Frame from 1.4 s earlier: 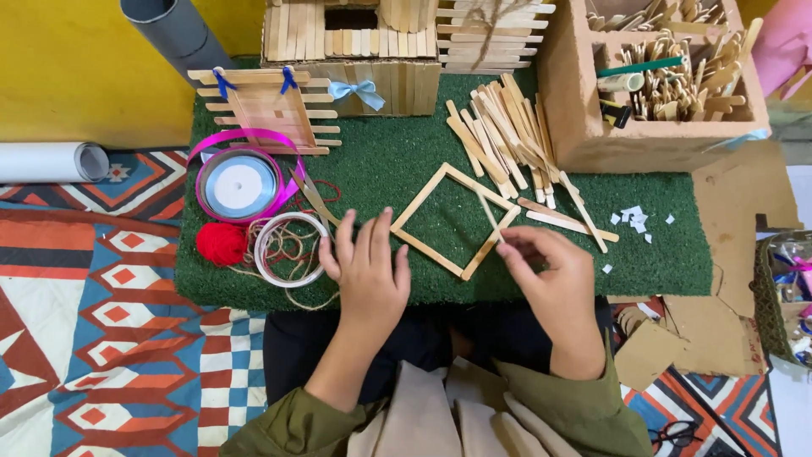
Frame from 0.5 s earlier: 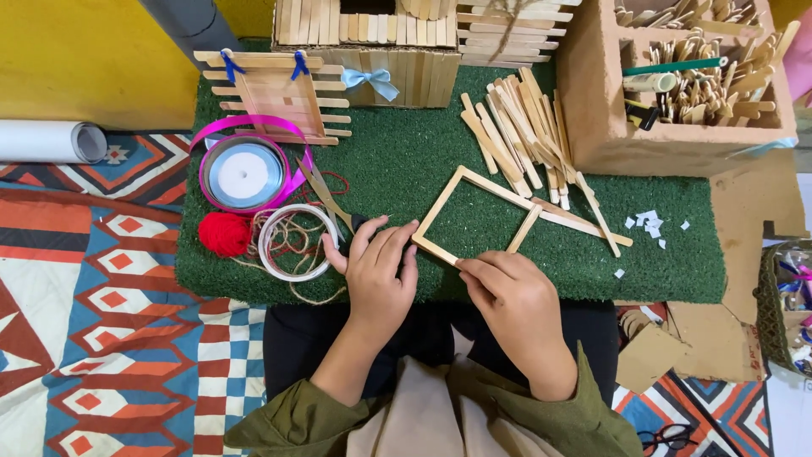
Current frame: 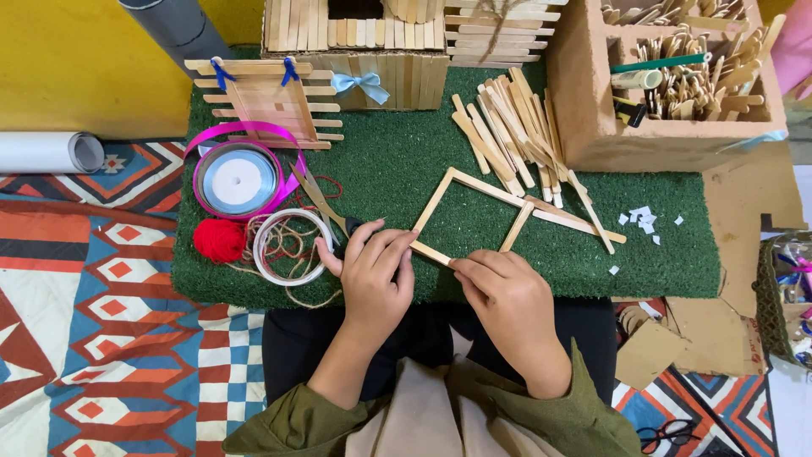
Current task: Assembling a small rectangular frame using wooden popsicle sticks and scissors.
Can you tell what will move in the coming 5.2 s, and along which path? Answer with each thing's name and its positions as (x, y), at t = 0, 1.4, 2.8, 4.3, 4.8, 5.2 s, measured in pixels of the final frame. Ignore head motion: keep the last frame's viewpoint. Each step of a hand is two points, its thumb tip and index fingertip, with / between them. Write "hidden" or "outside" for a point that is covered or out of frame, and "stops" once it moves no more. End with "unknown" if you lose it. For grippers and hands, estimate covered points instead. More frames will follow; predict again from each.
square popsicle stick frame: (468, 225) (476, 226) (482, 225) (468, 237) (462, 238) (447, 236)
wooden popsicle stick: (439, 258) (459, 262) (471, 267) (499, 286) (498, 287) (478, 284)
left hand: (409, 245)/(422, 230) (410, 241)/(422, 230) (400, 254)/(417, 234) (451, 278)/(419, 200) (452, 285)/(424, 210) (438, 282)/(416, 197)
right hand: (458, 268)/(456, 264) (491, 289)/(485, 282) (491, 282)/(486, 276) (480, 289)/(506, 184) (486, 308)/(496, 204) (584, 233)/(601, 225)

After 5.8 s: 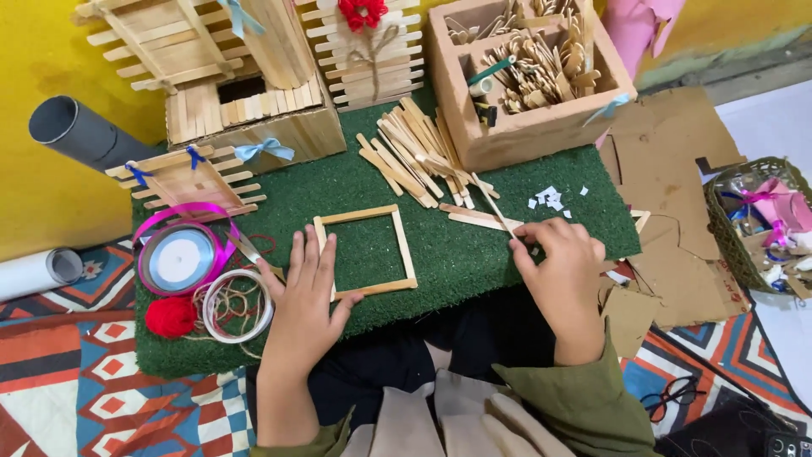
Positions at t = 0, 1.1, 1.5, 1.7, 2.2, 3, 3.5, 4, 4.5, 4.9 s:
wooden popsicle stick: (376, 288) (355, 281) stops
pale popsicle stick: (495, 208) (450, 231) stops
tan popsicle stick: hidden hidden hidden hidden (406, 259) (432, 240) (422, 254) stops
wooden popsicle stick: hidden hidden hidden hidden hidden hidden (470, 170) (498, 194) (484, 224) (461, 228)
left hand: (362, 292)/(332, 236) (419, 311)/(404, 267) (423, 316)/(416, 271) (421, 316)/(416, 273) (377, 305)/(340, 259) (352, 272)/(312, 242) stops
right hand: (513, 244)/(516, 236) (483, 252)/(482, 248) (418, 202)/(421, 192) (426, 190)/(425, 187) (440, 291)/(435, 288) (454, 272)/(457, 270) (494, 201)/(493, 197) (504, 235)/(507, 238) (519, 245)/(513, 237) (503, 252)/(492, 242)

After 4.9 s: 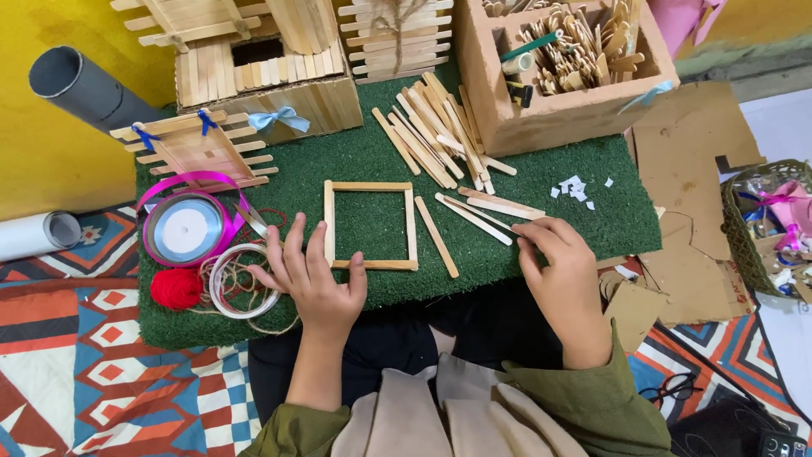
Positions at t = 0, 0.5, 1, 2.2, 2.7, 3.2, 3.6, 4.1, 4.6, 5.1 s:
pale popsicle stick: (475, 221) (465, 227) (466, 217) (417, 290) (410, 287) (409, 287) (406, 286) (395, 275) (407, 285) (416, 288)
wooden popsicle stick: (481, 213) (463, 224) (465, 216) (411, 286) (413, 285) (408, 287) (405, 287) (399, 277) (407, 283) (417, 288)
left hand: (363, 252)/(326, 223) (360, 251)/(324, 224) (400, 284)/(388, 246) (413, 293)/(416, 265) (417, 294)/(422, 268) (416, 296)/(415, 269) (415, 293)/(418, 278) (400, 280)/(400, 260) (404, 289)/(409, 266) (372, 285)/(386, 281)
right hand: (523, 240)/(513, 229) (505, 244)/(503, 234) (510, 237)/(505, 236) (461, 306)/(465, 299) (452, 308)/(452, 300) (453, 310)/(449, 301) (451, 308)/(445, 299) (450, 300)/(445, 285) (455, 296)/(449, 288) (458, 294)/(459, 288)

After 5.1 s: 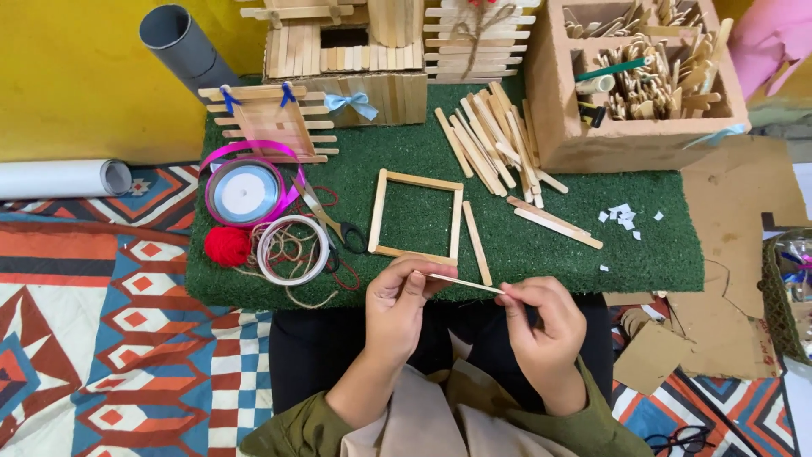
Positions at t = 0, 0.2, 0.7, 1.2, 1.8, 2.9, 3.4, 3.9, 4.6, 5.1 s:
pale popsicle stick: (464, 283) (456, 289) (449, 295) (453, 285) (496, 227) (484, 221) stops
wooden popsicle stick: (464, 283) (455, 289) (446, 296) (450, 285) (495, 227) hidden hidden hidden hidden hidden
white tape roll: (293, 250) (293, 250) (293, 250) (293, 250) (293, 250) (263, 254) (263, 265) (284, 258) (328, 260) (335, 261)
black-handled scissors: (329, 222) (329, 222) (329, 222) (329, 222) (329, 222) (320, 219) (325, 196) (360, 159) (375, 241) (377, 242)
left hand: (421, 273)/(436, 272) (414, 286)/(418, 280) (407, 285)/(404, 281) (422, 275)/(408, 238) (445, 261)/(433, 242) (256, 271)/(244, 253) (260, 276)/(246, 257) (279, 257)/(265, 236) (339, 258)/(332, 231) (344, 259)/(340, 234)
right hand: (503, 296)/(507, 290) (492, 301)/(497, 297) (484, 316)/(491, 313) (489, 311)/(489, 303) (504, 266)/(511, 249) (342, 253)/(340, 236) (352, 230)/(365, 222) (398, 207)/(385, 137) (391, 290)/(396, 239) (393, 293)/(406, 251)

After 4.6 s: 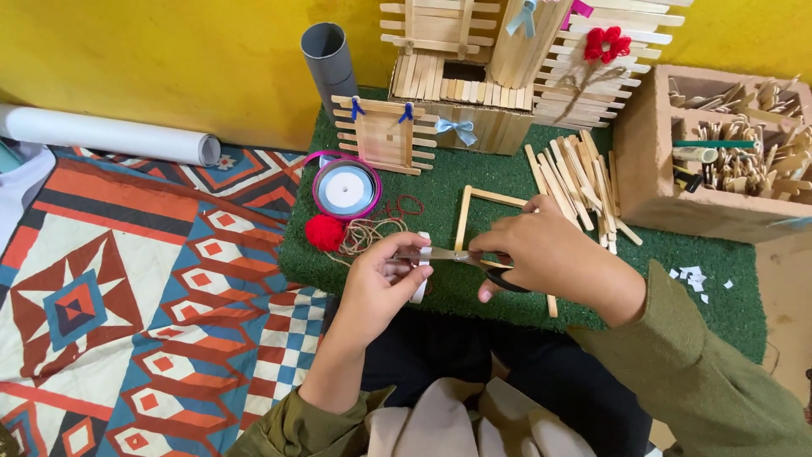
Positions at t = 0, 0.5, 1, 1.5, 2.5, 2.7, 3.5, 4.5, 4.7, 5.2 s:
tan popsicle stick: (552, 305) (552, 305) (552, 305) (552, 305) (552, 305) (552, 305) (552, 305) (485, 292) (495, 316) (508, 343)
white tape roll: (420, 267) (427, 269) (430, 272) (430, 272) (373, 272) (376, 277) (421, 306) (403, 243) stops
black-handled scissors: (468, 258) (470, 260) (472, 260) (472, 261) (409, 233) (403, 236) (454, 256) stops
left hand: (432, 267)/(429, 241) (437, 269)/(436, 245) (438, 274)/(438, 250) (440, 272)/(440, 250) (367, 271)/(354, 243) (368, 275)/(358, 246) (419, 307)/(418, 262) (498, 297)/(497, 279) (498, 302)/(510, 283) (515, 338)/(512, 328)
right hand: (477, 306)/(484, 259) (479, 310)/(492, 273) (481, 311)/(495, 274) (478, 310)/(491, 272) (418, 275)/(442, 249) (403, 285)/(423, 232) (435, 275)/(437, 262) (503, 328)/(506, 315) (523, 333)/(530, 318) (527, 320)/(529, 320)

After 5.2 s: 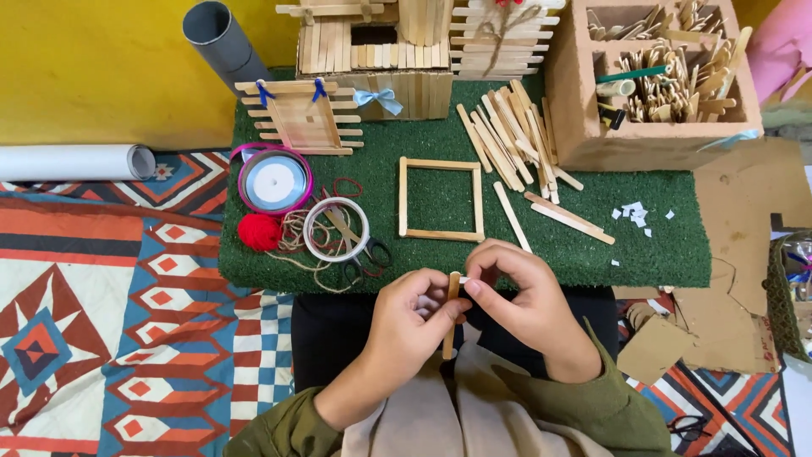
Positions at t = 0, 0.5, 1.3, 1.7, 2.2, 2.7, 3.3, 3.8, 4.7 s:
tan popsicle stick: (450, 315) (454, 288) (446, 353) (462, 333) (533, 241) (525, 241) stops
white tape roll: (336, 228) (336, 228) (336, 228) (336, 228) (328, 231) (330, 232) (300, 259) (342, 256) (374, 280)
black-handled scissors: (349, 236) (349, 236) (349, 236) (349, 236) (349, 236) (355, 253) (348, 227) (372, 244) (381, 280)
left hand: (463, 307)/(458, 298) (460, 299)/(453, 301) (461, 322)/(459, 303) (461, 309)/(455, 273) (361, 262)/(352, 230) (317, 257)/(317, 216) (283, 262)/(270, 235) (350, 257)/(340, 225) (384, 288)/(384, 260)
right hand: (470, 287)/(472, 287) (463, 283)/(465, 285) (466, 293)/(462, 296) (535, 306)/(473, 243) (548, 263)/(551, 251) (380, 265)/(387, 258) (378, 242)/(378, 235) (444, 275)/(420, 222) (434, 312)/(455, 275)

